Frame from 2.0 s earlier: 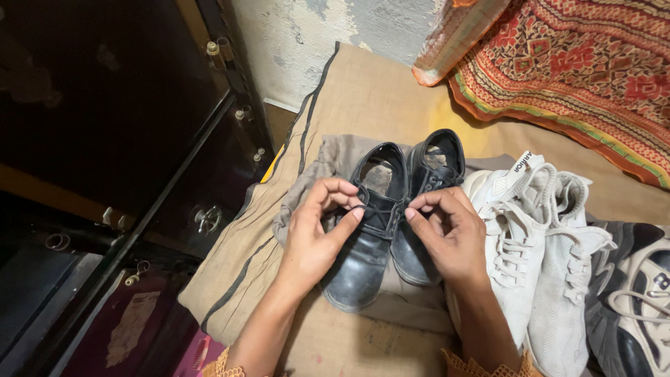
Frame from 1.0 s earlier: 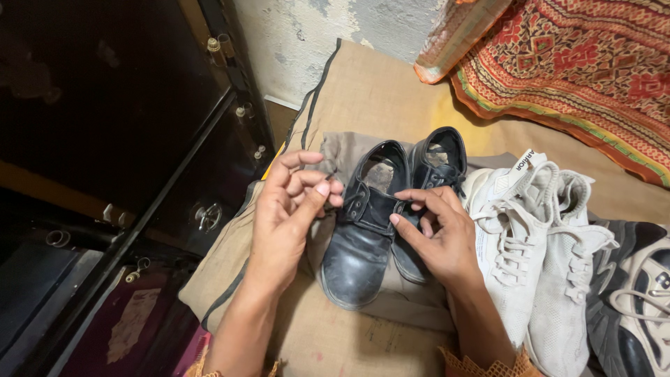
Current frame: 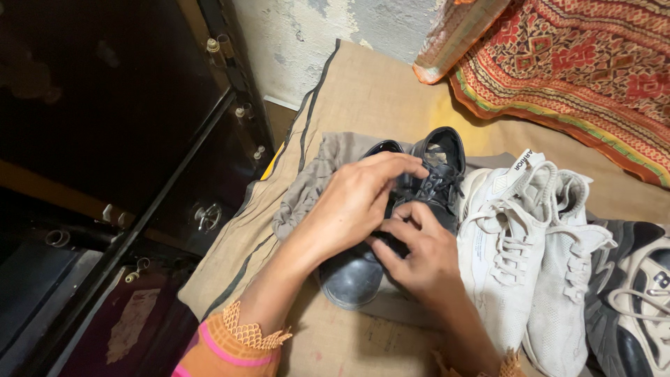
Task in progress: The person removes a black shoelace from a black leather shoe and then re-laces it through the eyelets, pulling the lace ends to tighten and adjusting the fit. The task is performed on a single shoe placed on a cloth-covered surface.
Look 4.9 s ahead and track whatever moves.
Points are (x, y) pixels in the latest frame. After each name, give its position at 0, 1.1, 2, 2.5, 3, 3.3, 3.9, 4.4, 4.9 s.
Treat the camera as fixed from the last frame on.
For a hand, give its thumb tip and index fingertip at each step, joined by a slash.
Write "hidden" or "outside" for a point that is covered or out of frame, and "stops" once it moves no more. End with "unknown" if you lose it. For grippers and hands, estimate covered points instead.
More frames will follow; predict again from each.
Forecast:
black shoelace: (403, 197) (392, 219) (398, 214) (425, 211) (462, 205) (462, 224) (351, 198) (332, 177) (350, 179)
left hand: (387, 183)/(418, 170) (363, 212)/(358, 204) (363, 214)/(358, 209) (408, 209)/(406, 196) (347, 205)/(345, 194) (346, 198)/(342, 185) (354, 199)/(349, 193) (319, 174)/(313, 170) (337, 169)/(342, 170)
right hand: (372, 241)/(380, 228) (405, 229)/(406, 222) (415, 226)/(418, 216) (425, 222)/(428, 205) (515, 203)/(511, 196) (499, 197)/(509, 170) (394, 221)/(408, 210) (391, 226)/(407, 215) (376, 220)/(380, 188)

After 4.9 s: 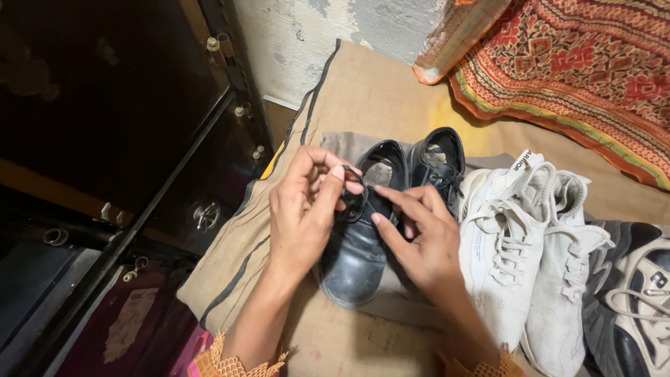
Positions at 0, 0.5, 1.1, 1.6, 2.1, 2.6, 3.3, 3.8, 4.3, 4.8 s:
black shoelace: (351, 178) (335, 169) (352, 206) (313, 176) (189, 141) (358, 179) (386, 156) (359, 166) (407, 165) (402, 192)
left hand: (338, 168)/(342, 169) (322, 158)/(317, 147) (356, 195)/(353, 179) (306, 155)/(316, 160) (161, 112)/(183, 116) (363, 167)/(374, 161) (243, 134)/(260, 135) (230, 137)/(248, 138) (388, 200)/(389, 195) (375, 187)/(366, 182)
right hand: (376, 219)/(380, 187) (366, 206)/(369, 180) (386, 213)/(399, 194) (399, 216)/(407, 197) (397, 215)/(404, 196) (404, 206)/(396, 197) (518, 181)/(502, 191) (534, 181)/(517, 191) (396, 211)/(396, 183) (425, 203)/(427, 193)

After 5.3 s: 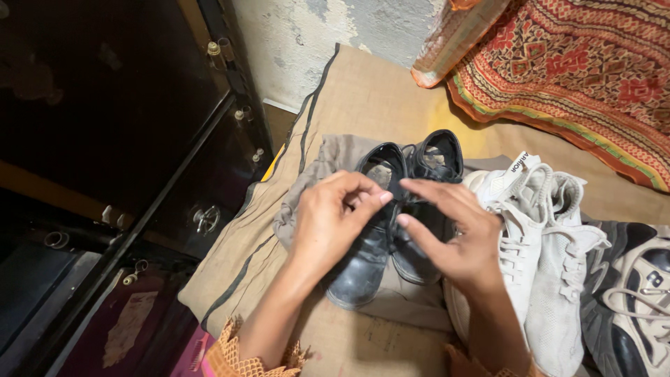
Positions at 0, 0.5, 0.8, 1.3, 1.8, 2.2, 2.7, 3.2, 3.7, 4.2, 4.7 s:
black shoelace: (404, 183) (400, 207) (403, 221) (448, 217) (445, 226) (463, 209) (415, 205) (404, 204) (392, 213) (394, 231) (393, 231)
left hand: (385, 194)/(374, 191) (367, 206)/(363, 202) (388, 228)/(376, 221) (426, 234)/(424, 235) (422, 221)/(421, 220) (385, 211)/(384, 207) (387, 215)/(388, 207) (382, 212)/(385, 196) (367, 203)/(367, 197) (379, 229)/(380, 225) (381, 231)/(383, 224)
right hand: (403, 217)/(412, 184) (417, 212)/(417, 202) (420, 215)/(420, 206) (511, 192)/(508, 185) (428, 237)/(432, 190) (493, 192)/(499, 179) (443, 218)/(439, 203) (421, 224)/(425, 196) (411, 228)/(410, 214) (406, 238)/(406, 229) (402, 236)/(405, 229)

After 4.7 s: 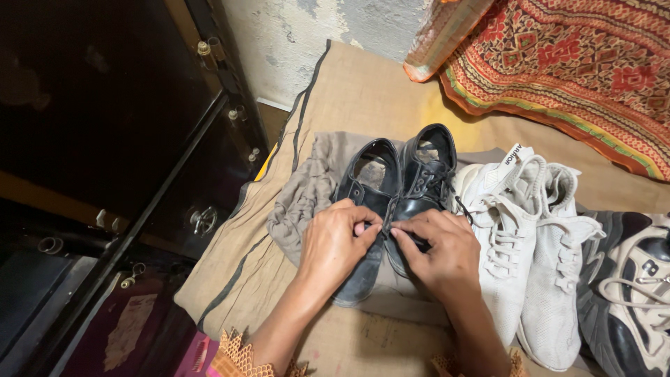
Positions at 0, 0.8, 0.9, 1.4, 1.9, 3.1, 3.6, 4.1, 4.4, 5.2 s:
black shoelace: (386, 227) (386, 226) (386, 225) (377, 226) (352, 204) (366, 194) (381, 204) (357, 201) (355, 214) (343, 203)
left hand: (374, 228)/(376, 221) (381, 227)/(379, 223) (381, 227)/(378, 224) (363, 224)/(357, 217) (310, 181)/(303, 175) (363, 189)/(357, 181) (359, 205)/(344, 178) (335, 198)/(335, 182) stops
right hand: (395, 232)/(399, 225) (390, 233)/(399, 226) (390, 234)/(398, 224) (397, 234)/(403, 218) (390, 213)/(391, 202) (372, 199)/(369, 184) (399, 188)/(396, 181) (365, 196)/(364, 187) (353, 195)/(354, 185) (342, 189)/(350, 182)

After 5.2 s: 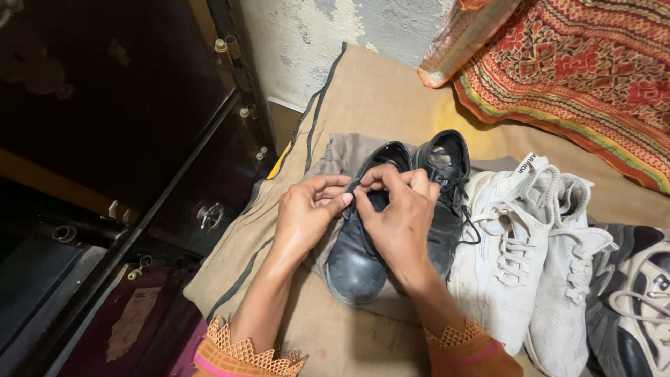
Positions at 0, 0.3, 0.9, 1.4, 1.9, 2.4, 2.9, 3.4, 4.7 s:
black shoelace: (358, 204) (356, 200) (341, 178) (328, 162) (320, 152) (345, 192) (381, 214) (399, 225) (401, 227)
left hand: (348, 199)/(347, 181) (350, 189)/(350, 187) (318, 166)/(319, 163) (264, 132)/(282, 132) (229, 109)/(245, 110) (306, 151)/(304, 136) (342, 176)/(343, 162) (367, 205)/(368, 190) (371, 220)/(368, 209)
right hand: (357, 190)/(366, 183) (360, 191)/(368, 183) (401, 197)/(404, 186) (400, 208)/(400, 191) (402, 208)/(402, 191) (433, 210)/(434, 198) (430, 241)/(433, 225) (430, 242)/(433, 237) (458, 193)/(453, 171)

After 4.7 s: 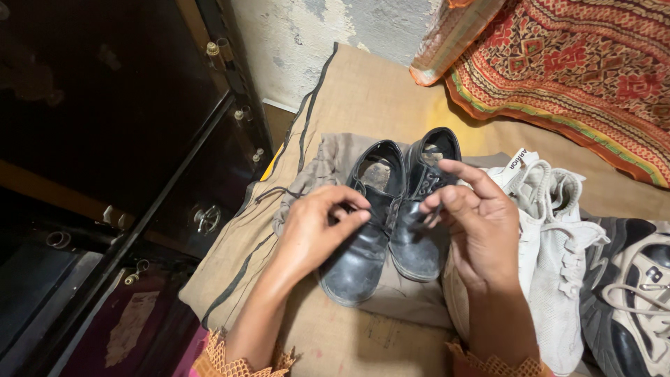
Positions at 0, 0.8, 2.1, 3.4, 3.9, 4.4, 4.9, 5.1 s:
black shoelace: (393, 225) (372, 237) (345, 215) (314, 189) (344, 197) (345, 199) (285, 194) (285, 194)
left hand: (364, 219)/(360, 207) (338, 212)/(338, 191) (333, 213)/(338, 194) (266, 156)/(260, 153) (339, 208)/(329, 198) (337, 195)/(343, 203) (340, 189)/(330, 213) (339, 190)/(331, 211)
right hand: (448, 190)/(443, 168) (383, 205)/(381, 199) (347, 214)/(353, 208) (356, 223)/(351, 203) (351, 227)/(360, 203) (346, 222)/(356, 209) (344, 221)/(357, 218) (344, 219)/(354, 216)

